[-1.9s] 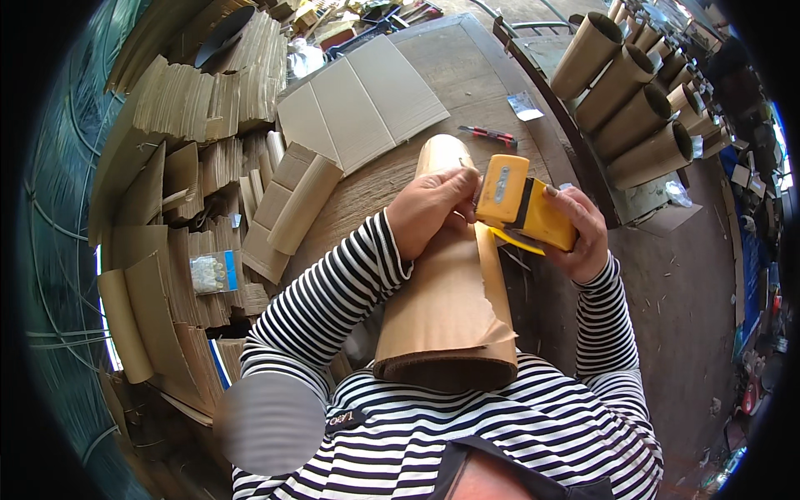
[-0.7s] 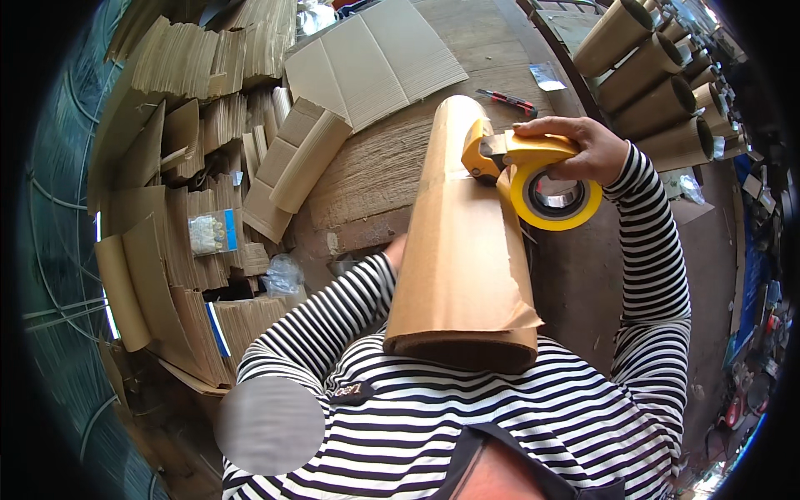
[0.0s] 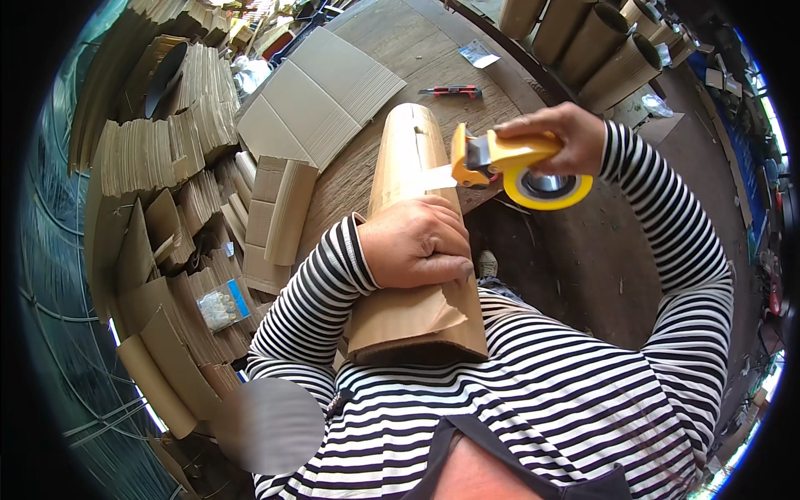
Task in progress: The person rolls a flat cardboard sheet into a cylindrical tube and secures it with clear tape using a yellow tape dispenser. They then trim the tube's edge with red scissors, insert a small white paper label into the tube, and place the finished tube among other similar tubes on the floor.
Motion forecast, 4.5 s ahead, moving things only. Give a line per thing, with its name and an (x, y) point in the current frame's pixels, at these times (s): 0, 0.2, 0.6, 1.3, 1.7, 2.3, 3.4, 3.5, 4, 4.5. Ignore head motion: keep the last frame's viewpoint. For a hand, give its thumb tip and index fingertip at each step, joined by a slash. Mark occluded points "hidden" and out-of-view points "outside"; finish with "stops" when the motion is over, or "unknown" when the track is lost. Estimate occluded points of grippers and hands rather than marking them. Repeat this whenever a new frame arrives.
rolled cardboard tube: (414, 231) (409, 233) (394, 243) (354, 274) (354, 264) (338, 284) (319, 281) (319, 282) (326, 286) (278, 287)
yellow tape dispenser: (525, 162) (530, 196) (484, 243) (354, 208) (400, 246) (348, 256) (361, 236) (362, 246) (359, 261) (300, 226)
left hand: (464, 273)/(461, 269) (445, 269)/(442, 275) (355, 279)/(377, 284) (329, 344)/(308, 294) (344, 348)/(328, 331) (332, 355)/(308, 334) (318, 349)/(289, 337) (316, 354)/(293, 341) (332, 367)/(313, 360) (266, 341)/(260, 336)
right hand: (535, 176)/(498, 132) (544, 209)/(521, 165) (496, 250)/(483, 212) (371, 192)/(339, 179) (432, 236)/(401, 210) (375, 237)/(339, 229) (382, 228)/(354, 217) (384, 242)/(359, 228) (372, 259)/(354, 252) (328, 212)/(323, 180)

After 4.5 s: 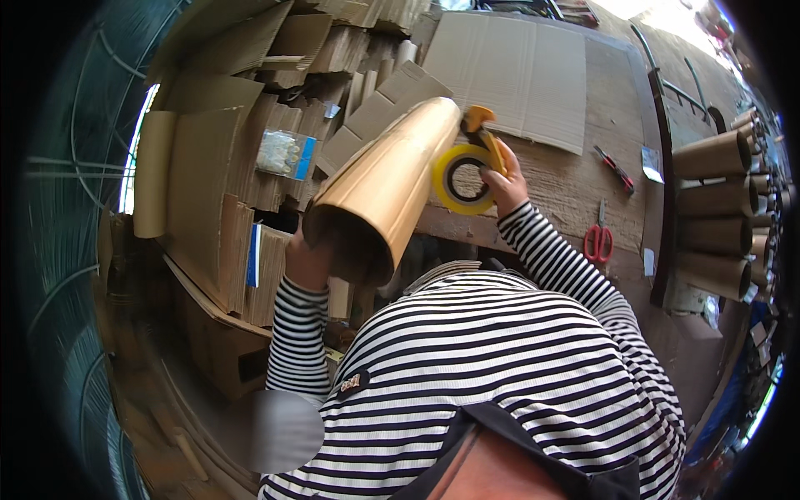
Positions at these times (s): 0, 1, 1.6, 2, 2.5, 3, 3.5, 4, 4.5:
rolled cardboard tube: (381, 187) (406, 65) (433, 100) (358, 133) (451, 110) (587, 129) (600, 260) (609, 293) (638, 282)
yellow tape dispenser: (468, 165) (621, 244) (643, 238) (643, 246) stops
red scissors: (599, 237) (599, 237) (599, 237) (598, 234) (591, 234) (648, 221) (650, 368) (655, 381) (694, 332)
left hand: (335, 228)/(329, 216) (328, 24)/(328, 21) (344, 7)/(341, 10) (228, 86)/(229, 76) (334, 35)/outside (548, 111)/(559, 32) (581, 267)/(574, 251) (605, 335)/(603, 322) (610, 304)/(610, 298)
right hand: (481, 171)/(494, 141) (625, 243)/(633, 246) (615, 244)/(627, 226) (581, 262)/(592, 239) (581, 253)/(595, 227) (625, 223)/(632, 198) (626, 350)/(670, 300) (650, 366)/(667, 351) (684, 328)/(698, 314)

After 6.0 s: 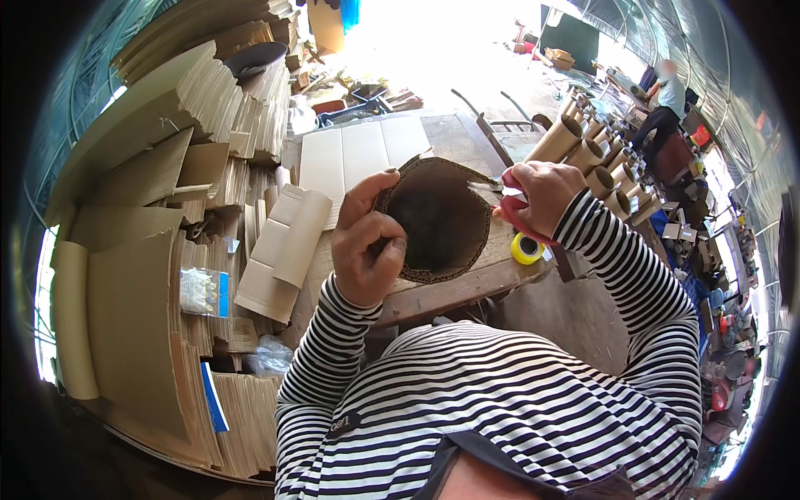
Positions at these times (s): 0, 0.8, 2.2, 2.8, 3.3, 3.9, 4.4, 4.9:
rolled cardboard tube: (431, 219) (391, 193) (472, 174) (493, 195) (502, 194) (504, 189) (501, 187) (482, 178)
red scissors: (508, 199) (483, 160) (549, 177) (560, 192) (557, 197) (529, 184) (524, 180) (510, 170)
left hand: (394, 243)/(396, 242) (343, 170)/(353, 139) (463, 178)/(458, 173) (514, 220)/(497, 207) (500, 211)/(488, 203) (495, 206)/(477, 205) (487, 198)/(472, 200) (455, 182)/(446, 187)
right hand: (504, 207)/(518, 203) (485, 161)/(487, 149) (548, 203)/(559, 170) (568, 204)/(572, 182) (559, 196)/(570, 202) (529, 184)/(530, 172) (531, 181)/(533, 171) (511, 172)/(509, 159)

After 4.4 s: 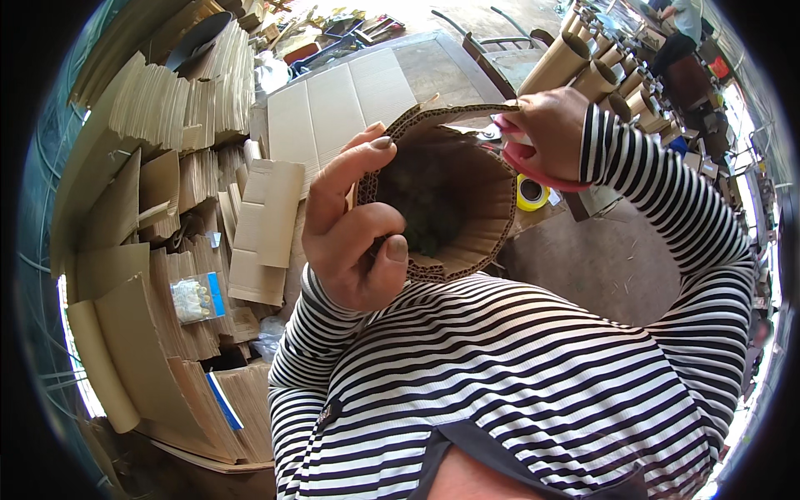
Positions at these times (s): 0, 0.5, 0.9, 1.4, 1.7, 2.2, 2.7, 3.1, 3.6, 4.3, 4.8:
rolled cardboard tube: (438, 200) (405, 190) (380, 174) (358, 158) (340, 140) (355, 111) (345, 95) (323, 103) (297, 119) (295, 108) (309, 99)
red scissors: (502, 144) (482, 129) (473, 122) (458, 101) (443, 84) (432, 78) (411, 58) (404, 68) (379, 72) (389, 62) (394, 62)
left hand: (404, 235)/(395, 222) (352, 217)/(355, 209) (315, 192)/(323, 188) (285, 162)/(303, 161) (269, 146)/(284, 96) (281, 104)/(301, 67) (290, 96)/(284, 63) (263, 107)/(278, 63) (242, 109)/(251, 85) (249, 78)/(253, 71) (284, 48)/(285, 31)
right hand: (513, 146)/(516, 128) (483, 134)/(481, 112) (477, 130)/(478, 100) (461, 106)/(450, 79) (441, 93)/(437, 63) (424, 88)/(411, 60) (412, 56)/(391, 46) (396, 68)/(381, 55) (368, 68)/(355, 58) (376, 61)/(374, 53) (381, 51)/(392, 44)

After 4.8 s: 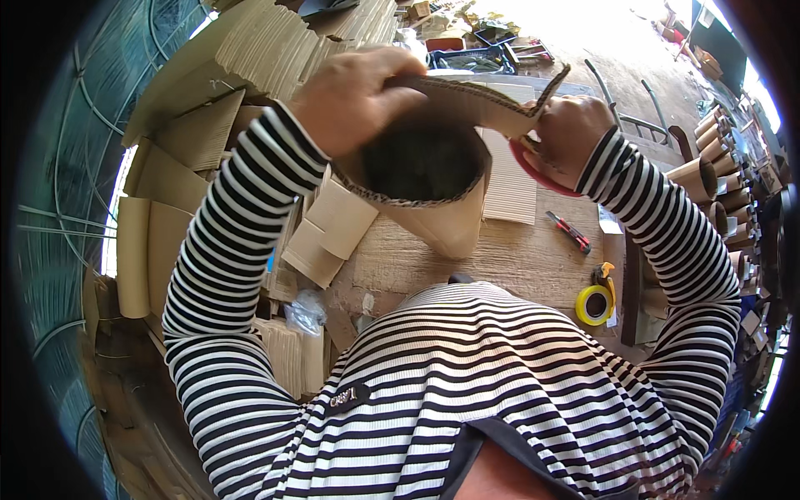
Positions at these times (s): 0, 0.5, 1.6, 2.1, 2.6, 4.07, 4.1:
rolled cardboard tube: (419, 169) (406, 200) (446, 187) (435, 198) (454, 188) (446, 217) (446, 219)
red scissors: (526, 152) (492, 147) (542, 148) (558, 155) (571, 169) (555, 182) (555, 183)
left hand: (409, 93)/(416, 69) (460, 84)/(440, 59) (362, 164)/(399, 125) (371, 147)/(415, 117) (410, 127)/(444, 107) (435, 144)/(446, 126) (437, 147)/(449, 129)
right hand: (517, 137)/(534, 126) (503, 160)/(509, 137) (543, 160)/(547, 130) (567, 162)/(563, 135) (568, 161)/(571, 136) (551, 175)/(559, 137) (551, 179)/(560, 141)

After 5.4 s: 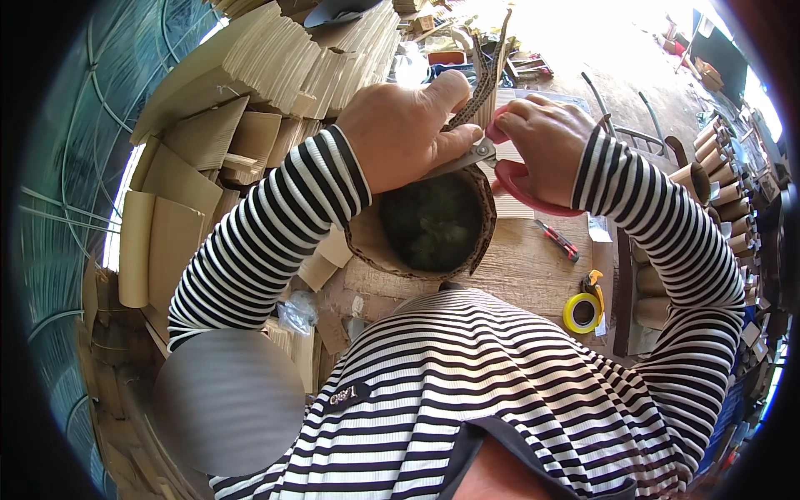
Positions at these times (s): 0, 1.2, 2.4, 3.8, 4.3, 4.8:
rolled cardboard tube: (422, 215) (422, 207) (440, 195) (460, 185) (475, 211) (472, 223)
red scissors: (495, 155) (518, 150) (561, 161) (576, 171) (543, 143) (533, 147)
left hand: (473, 135)/(448, 103) (393, 146)/(396, 127) (400, 141)/(391, 125) (412, 161)/(425, 147) (425, 201)/(444, 172) (418, 207)/(440, 178)
right hand: (503, 160)/(501, 130) (522, 154)/(515, 122) (552, 147)/(536, 114) (551, 134)/(541, 116) (560, 144)/(553, 134) (545, 153)/(527, 127)

